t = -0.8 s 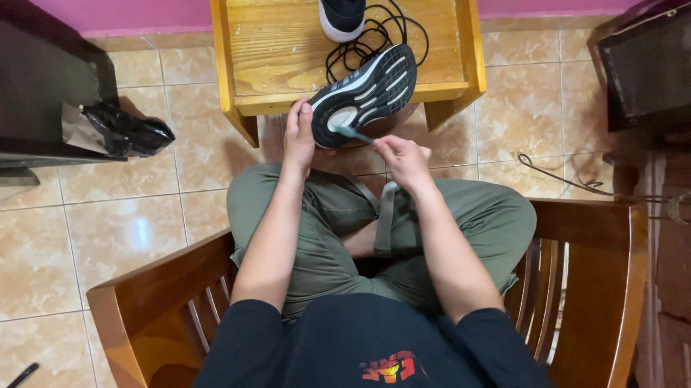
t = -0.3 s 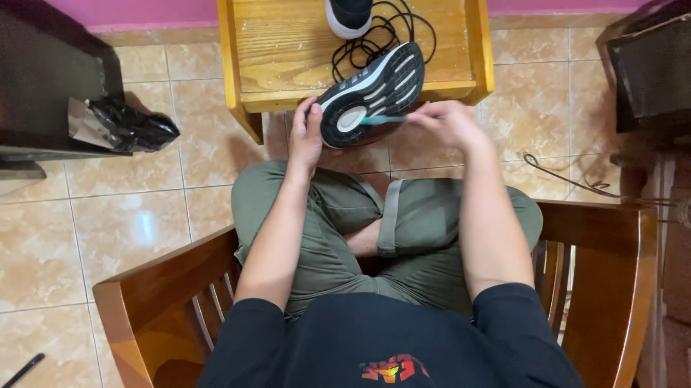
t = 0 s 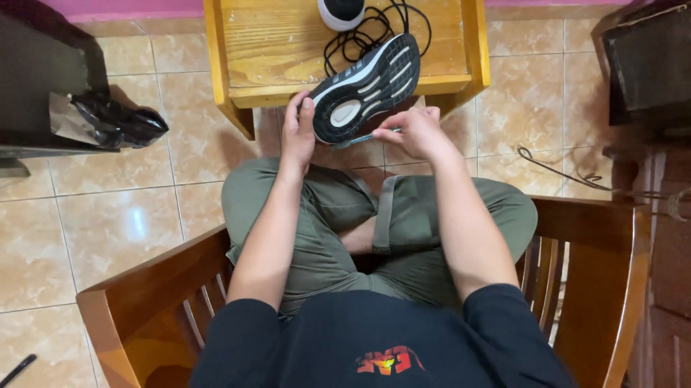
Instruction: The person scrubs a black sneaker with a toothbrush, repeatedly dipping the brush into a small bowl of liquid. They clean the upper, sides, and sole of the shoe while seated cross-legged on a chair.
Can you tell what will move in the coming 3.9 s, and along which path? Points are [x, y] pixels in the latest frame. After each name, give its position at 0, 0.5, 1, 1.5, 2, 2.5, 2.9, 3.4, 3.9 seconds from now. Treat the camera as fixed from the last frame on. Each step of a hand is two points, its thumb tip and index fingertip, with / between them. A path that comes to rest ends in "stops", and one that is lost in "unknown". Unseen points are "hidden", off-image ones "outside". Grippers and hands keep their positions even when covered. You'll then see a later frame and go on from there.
teal and grey toothbrush: [367, 138] [369, 127] [389, 117] [384, 120] [381, 129] [380, 128] [380, 126] [363, 134] [351, 121]
right hand: [370, 136]/[376, 134] [379, 126]/[383, 125] [399, 117]/[405, 116] [390, 119]/[394, 121] [391, 129]/[396, 132] [392, 128]/[400, 127] [389, 127]/[398, 123] [374, 134]/[381, 129] [363, 122]/[369, 120]

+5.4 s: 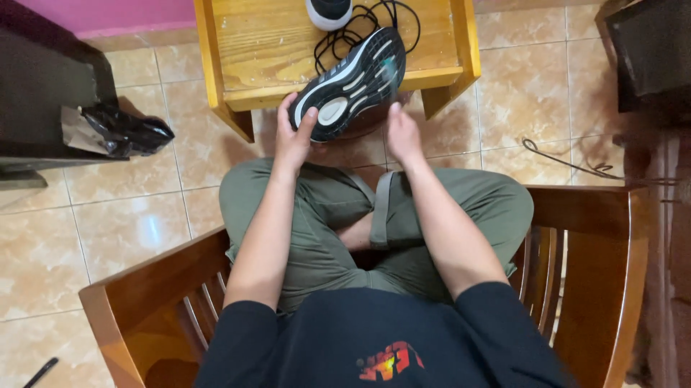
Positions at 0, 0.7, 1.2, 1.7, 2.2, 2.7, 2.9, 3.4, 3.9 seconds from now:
black sneaker with white midsole: [350, 86] [349, 87] [352, 85] [349, 87] [373, 74] [368, 82] [368, 82] stops
teal and grey toothbrush: [393, 97] [396, 106] [388, 91] [377, 88] [423, 76] [402, 84] [397, 84] [386, 91] [415, 61]
left hand: [318, 104]/[295, 91] [316, 103]/[294, 90] [318, 102]/[296, 89] [312, 110]/[287, 98] [351, 150]/[326, 107] [341, 137]/[357, 119] [340, 146]/[330, 102] [364, 156]/[323, 91] [359, 147]/[337, 91]
right hand: [394, 103]/[386, 112] [395, 120]/[380, 141] [390, 109]/[381, 117] [380, 103]/[372, 122] [423, 91]/[402, 111] [401, 100]/[394, 111] [399, 101]/[389, 113] [390, 107]/[378, 125] [424, 84]/[414, 100]

